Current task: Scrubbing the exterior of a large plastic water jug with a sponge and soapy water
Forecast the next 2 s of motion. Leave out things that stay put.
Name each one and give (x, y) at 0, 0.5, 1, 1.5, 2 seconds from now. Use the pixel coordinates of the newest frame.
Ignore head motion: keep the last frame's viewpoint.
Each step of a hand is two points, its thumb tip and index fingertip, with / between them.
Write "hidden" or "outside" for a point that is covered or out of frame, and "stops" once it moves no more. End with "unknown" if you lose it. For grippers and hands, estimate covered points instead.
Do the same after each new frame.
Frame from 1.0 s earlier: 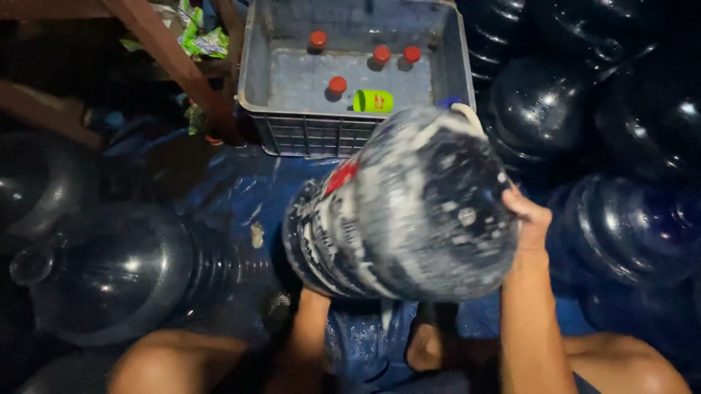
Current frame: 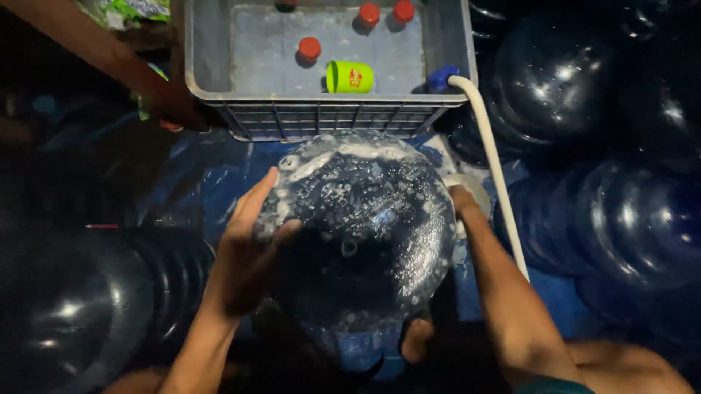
soapy large plastic water jug: (353, 232) (365, 233) (396, 244) (393, 253) (403, 259)
small soapy sponge: hidden hidden (361, 258) (427, 184) (402, 230)
left hand: (300, 224)/(277, 169) (304, 225)/(292, 172) (326, 226)/(328, 184) (325, 226)/(332, 187) (318, 230)/(336, 192)
right hand: (437, 197)/(442, 196) (478, 213)/(480, 206) (395, 291)/(347, 247) (457, 236)/(422, 171) (427, 286)/(395, 229)

